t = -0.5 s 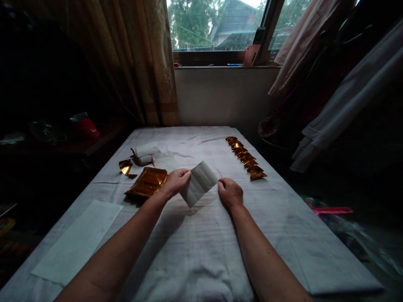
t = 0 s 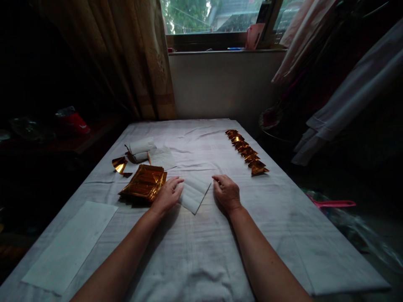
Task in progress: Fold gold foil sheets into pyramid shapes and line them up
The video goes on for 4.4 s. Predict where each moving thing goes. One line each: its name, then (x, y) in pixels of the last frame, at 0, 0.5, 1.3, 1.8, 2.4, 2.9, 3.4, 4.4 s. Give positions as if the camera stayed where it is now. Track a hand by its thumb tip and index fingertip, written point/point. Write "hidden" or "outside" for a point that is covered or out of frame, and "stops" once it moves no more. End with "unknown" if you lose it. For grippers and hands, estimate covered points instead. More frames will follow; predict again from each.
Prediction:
gold foil sheet with white back: (193, 193) (191, 194) (189, 187) stops
left hand: (180, 187)/(184, 181) (180, 193)/(185, 187) (187, 202)/(186, 186) (178, 197)/(184, 193) (181, 190)/(182, 183) (197, 209)/(196, 190) stops
right hand: (216, 181)/(211, 178) (206, 190)/(202, 188) (190, 205)/(189, 193) (193, 201)/(191, 190) (200, 189)/(200, 192) (201, 188)/(200, 183) (202, 187)/(202, 178) (203, 193)/(204, 181)

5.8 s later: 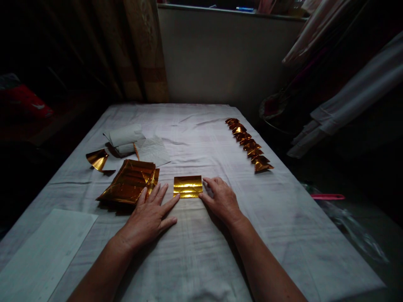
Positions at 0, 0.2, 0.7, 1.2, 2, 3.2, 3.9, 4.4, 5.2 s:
gold foil sheet with white back: (188, 186) (187, 184) (185, 178) (185, 179) (188, 175) (185, 186) stops
left hand: (175, 217)/(179, 197) (175, 214)/(178, 193) (180, 209)/(180, 188) (177, 201)/(178, 187) (183, 204)/(185, 183) (177, 196)/(178, 195) (179, 195)/(179, 195) (176, 194)/(179, 192) (192, 206)/(193, 195)
right hand: (202, 193)/(202, 180) (204, 190)/(202, 179) (184, 204)/(181, 188) (201, 191)/(199, 184) (200, 185)/(195, 182) (198, 193)/(193, 191) (197, 188)/(198, 190) (196, 187)/(200, 190) (194, 187)/(196, 187)

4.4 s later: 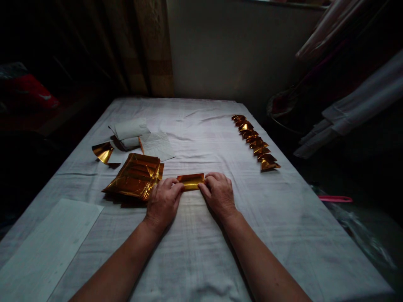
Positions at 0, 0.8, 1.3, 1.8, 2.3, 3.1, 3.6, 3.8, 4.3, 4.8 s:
left hand: (181, 189)/(183, 187) (196, 202)/(197, 191) (185, 197)/(187, 189) (187, 193)/(183, 180) (186, 194)/(187, 177) (192, 200)/(194, 190) (184, 197)/(185, 189) (183, 196)/(183, 190) (181, 193)/(182, 188) (195, 201)/(196, 185)
right hand: (201, 183)/(204, 186) (198, 183)/(200, 183) (205, 184)/(203, 184) (204, 184)/(202, 184) (204, 184)/(203, 184) (195, 186)/(197, 189) (204, 184)/(205, 187) (205, 184)/(207, 179) (205, 186)/(204, 182) (202, 185)/(203, 180)

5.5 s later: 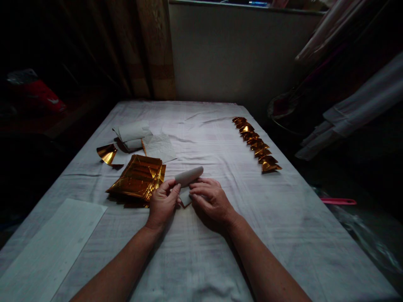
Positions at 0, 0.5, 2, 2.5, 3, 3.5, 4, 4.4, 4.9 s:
left hand: (181, 184)/(180, 183) (181, 188)/(181, 186) (184, 189)/(180, 192) (184, 189)/(179, 195) (184, 192)/(186, 184) (194, 205)/(196, 193) (194, 204)/(196, 194) (198, 206)/(199, 193) (184, 197)/(183, 199)
right hand: (194, 196)/(189, 195) (203, 186)/(206, 172) (205, 186)/(205, 189) (205, 184)/(207, 189) (206, 184)/(206, 187) (206, 184)/(204, 185) (205, 186)/(205, 184) stops

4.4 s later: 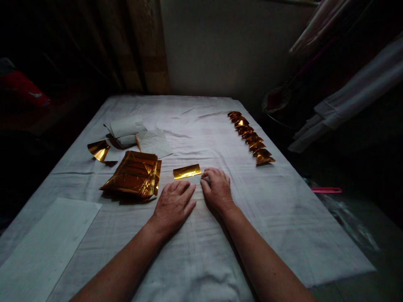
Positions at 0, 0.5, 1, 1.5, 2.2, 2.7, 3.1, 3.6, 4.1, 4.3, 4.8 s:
gold foil sheet with white back: (187, 175) (187, 176) (189, 175) (188, 175) (186, 188) (186, 187) (184, 187) (187, 183) (187, 180) (188, 181) (184, 180)
left hand: (194, 200)/(195, 187) (180, 192)/(179, 193) (179, 190)/(176, 175) (177, 188)/(180, 186) (172, 179)/(158, 162) (174, 180)/(169, 164) (177, 185)/(176, 179) (184, 195)/(185, 191) (177, 187)/(182, 177) (183, 193)/(187, 186) (192, 205)/(194, 189)
right hand: (204, 180)/(201, 178) (204, 180)/(201, 176) (199, 182)/(200, 171) (201, 183)/(199, 170) (203, 182)/(200, 170) (202, 192)/(193, 181) (195, 195)/(189, 188) (197, 191)/(192, 190) (195, 183)/(194, 183) stops

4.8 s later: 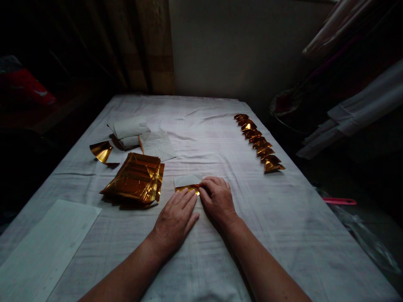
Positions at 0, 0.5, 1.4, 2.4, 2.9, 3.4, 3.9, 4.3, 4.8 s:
gold foil sheet with white back: (188, 186) (188, 187) (187, 186) (189, 188) (190, 186) (190, 187) (192, 180) (197, 171) (197, 173)
left hand: (196, 214)/(198, 196) (196, 213)/(198, 196) (196, 212)/(197, 196) (179, 219)/(176, 199) (194, 217)/(197, 196) (185, 219)/(187, 196) (190, 208)/(191, 189) (192, 188)/(196, 175) (192, 188)/(194, 178)
right hand: (201, 188)/(198, 187) (203, 187)/(199, 179) (196, 202)/(192, 186) unknown

